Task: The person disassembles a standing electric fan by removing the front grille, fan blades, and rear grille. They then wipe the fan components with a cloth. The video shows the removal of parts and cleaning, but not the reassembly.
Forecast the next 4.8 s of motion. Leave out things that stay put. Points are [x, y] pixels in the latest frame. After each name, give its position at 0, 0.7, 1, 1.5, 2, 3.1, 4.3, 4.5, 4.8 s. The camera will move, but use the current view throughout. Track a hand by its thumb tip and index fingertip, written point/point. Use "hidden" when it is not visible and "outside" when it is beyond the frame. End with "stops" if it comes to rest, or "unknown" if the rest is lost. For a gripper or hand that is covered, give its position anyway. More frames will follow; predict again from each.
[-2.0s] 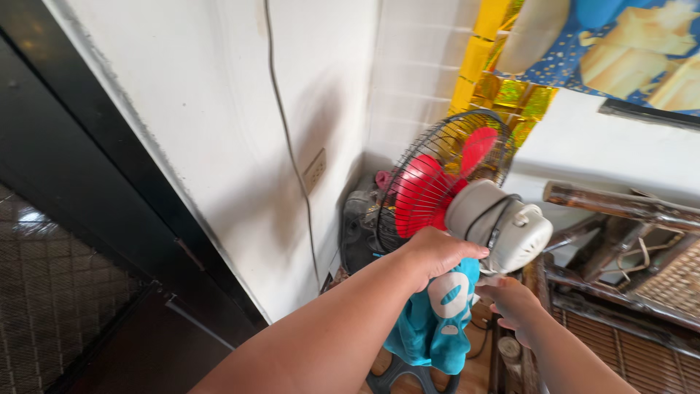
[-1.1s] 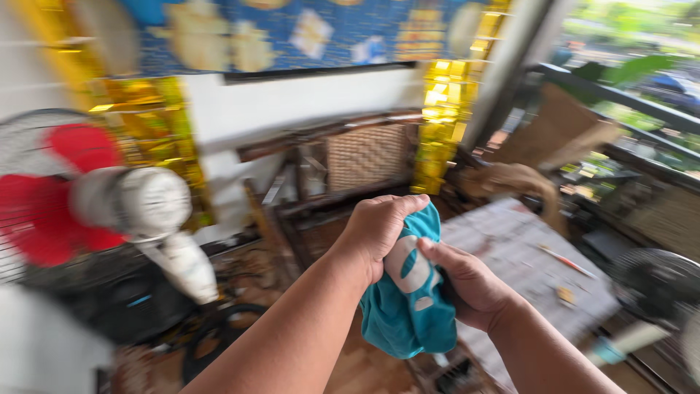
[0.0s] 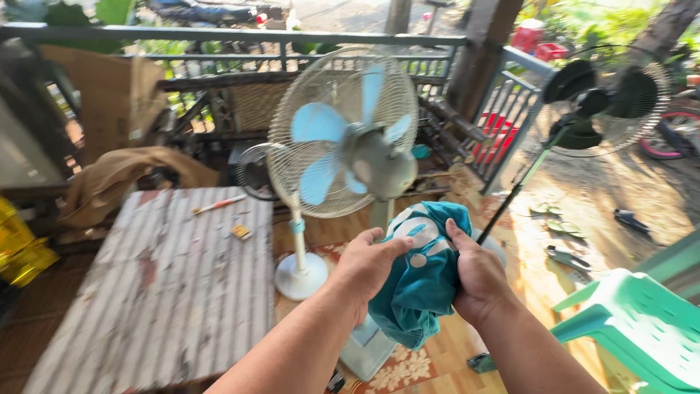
teal cloth with white print: [422, 271] [576, 266] [555, 262] [497, 204] [445, 159] [279, 111] hidden hidden hidden
black standing fan: [585, 113] [585, 113] [585, 113] [585, 113] [585, 113] [585, 113] [585, 113] [585, 113] [558, 99]
left hand: [410, 243]/[382, 233] outside/[672, 210] [664, 205]/[651, 202] [543, 121]/[550, 124] [485, 73]/[488, 80] [312, 34]/[301, 46] [531, 95]/[526, 106] [538, 106]/[533, 114] [530, 108]/[527, 117]
right hand: [450, 221]/[426, 224] outside/[658, 187] [677, 172]/[639, 177] [578, 131]/[571, 130] [506, 74]/[498, 78] [360, 40]/[355, 41] [574, 107]/[584, 108] [555, 148]/[558, 151] [529, 139]/[535, 144]

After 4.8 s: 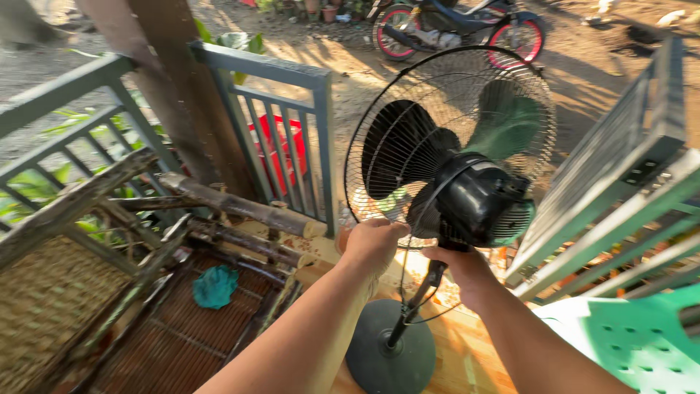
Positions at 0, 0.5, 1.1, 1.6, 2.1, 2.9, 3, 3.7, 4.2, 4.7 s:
black standing fan: [459, 199] [454, 166] outside hidden hidden hidden hidden hidden hidden hidden
left hand: [408, 226]/[402, 230] [361, 253]/[362, 255] [114, 321]/[117, 279] outside outside outside outside unknown
right hand: [424, 252]/[433, 247] [415, 229]/[420, 215] [56, 266]/[66, 231] unknown

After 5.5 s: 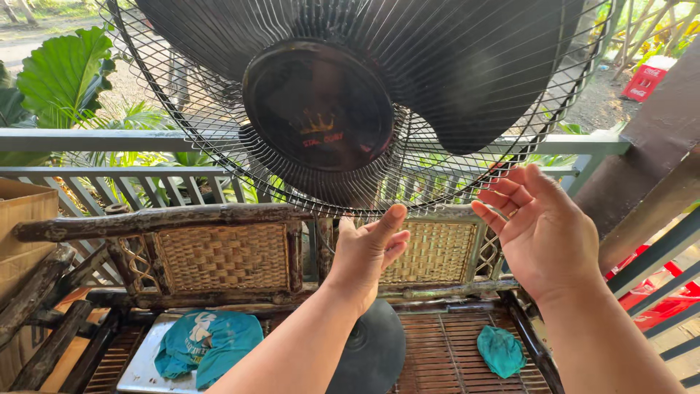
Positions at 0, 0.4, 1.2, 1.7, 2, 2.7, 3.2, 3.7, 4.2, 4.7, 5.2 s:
black standing fan: [339, 115] [352, 112] [370, 127] [362, 123] [362, 120] [372, 118] [379, 116] [381, 117] [405, 115] [383, 113] [374, 100]
left hand: [399, 210]/[347, 219] [410, 213]/[357, 221] [404, 210]/[385, 229] [396, 210]/[395, 230] [393, 204]/[418, 221] [411, 203]/[391, 223] [422, 203]/[386, 210] [417, 199]/[388, 220] [407, 208]/[400, 232] [378, 199]/[349, 222] [350, 201]/[336, 230]
right hand: [538, 169]/[520, 176] [546, 159]/[525, 161] [524, 186]/[491, 190] [484, 209]/[479, 201] [478, 207]/[490, 204] [518, 190]/[514, 227] [509, 193]/[512, 225] [516, 192]/[533, 231] [534, 171]/[548, 212] [493, 220]/[480, 214] [383, 226]/[399, 205]

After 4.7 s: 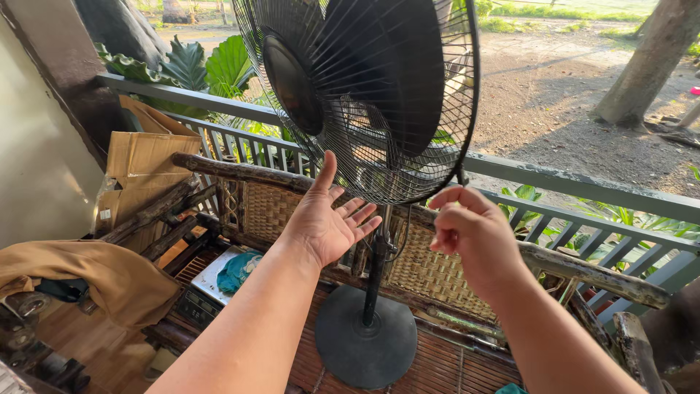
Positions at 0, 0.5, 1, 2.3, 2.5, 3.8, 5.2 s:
black standing fan: [372, 98] [404, 97] [425, 110] [475, 112] [483, 110] [442, 92] [394, 58]
left hand: [328, 158]/[339, 190] [321, 161]/[333, 197] [327, 151]/[324, 171] [375, 155]/[339, 146] [373, 154]/[340, 146] [332, 74]/[352, 113] [338, 111]/[377, 133]
right hand: [440, 214]/[433, 207] [375, 207]/[404, 198] [387, 207]/[414, 204] [394, 241]/[429, 224] [412, 202]/[409, 207] [435, 180]/[412, 204] [324, 108]/[304, 140]

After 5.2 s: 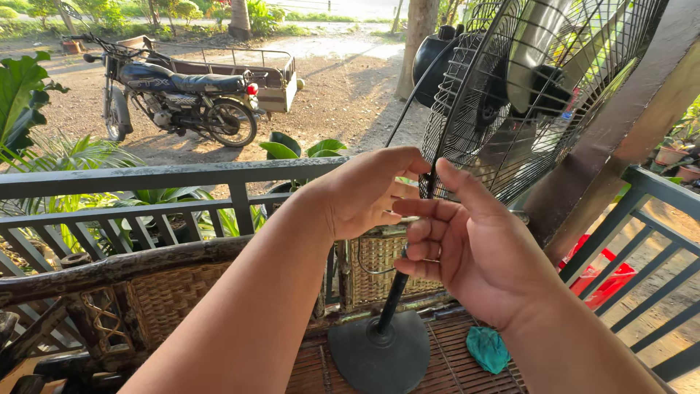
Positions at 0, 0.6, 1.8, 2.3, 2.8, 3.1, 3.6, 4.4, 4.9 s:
black standing fan: [503, 98] [517, 100] [579, 97] [563, 91] [584, 102] [574, 100] [562, 95] [560, 101] [553, 108]
left hand: [423, 162]/[429, 171] [479, 126]/[468, 150] [635, 152]/[503, 105] [634, 156]/[498, 109] [664, 205]/[528, 114] [668, 206]/[531, 117] [667, 190]/[524, 120] [657, 207]/[520, 127] [655, 204]/[516, 124]
right hand: [451, 166]/[402, 207] [497, 164]/[472, 224] [517, 180]/[486, 209] [522, 189]/[490, 206] [556, 200]/[498, 251] [562, 195]/[501, 242] [542, 204]/[499, 239] [540, 226]/[511, 232] [534, 248]/[541, 261]

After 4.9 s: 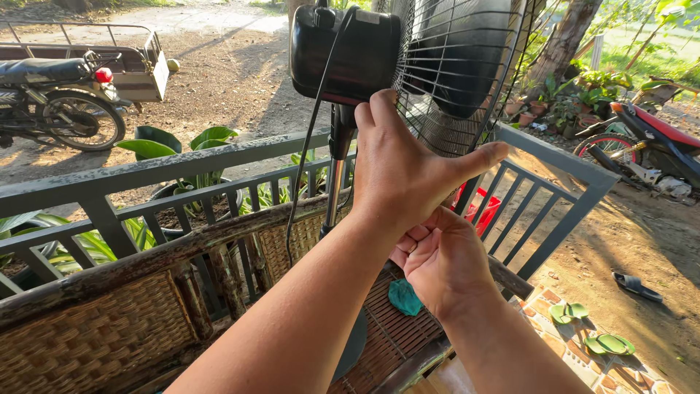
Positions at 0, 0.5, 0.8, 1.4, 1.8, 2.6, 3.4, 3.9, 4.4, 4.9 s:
black standing fan: [416, 77] [416, 83] [409, 85] [409, 65] [428, 51] [442, 59] [446, 69] [415, 85] [425, 88] [472, 98]
left hand: [499, 154]/[388, 95] [481, 149]/[379, 86] [445, 164]/[358, 89] [420, 161]/[346, 79] [485, 115]/outside [471, 97]/outside [462, 104]/outside [413, 97]/outside [397, 117]/[250, 17] [409, 185]/[322, 168]
right hand: [422, 209]/[429, 219] [407, 197]/[377, 212] [381, 241]/[368, 258] outside outside outside outside outside [490, 129]/[469, 147] [464, 131]/[426, 148]

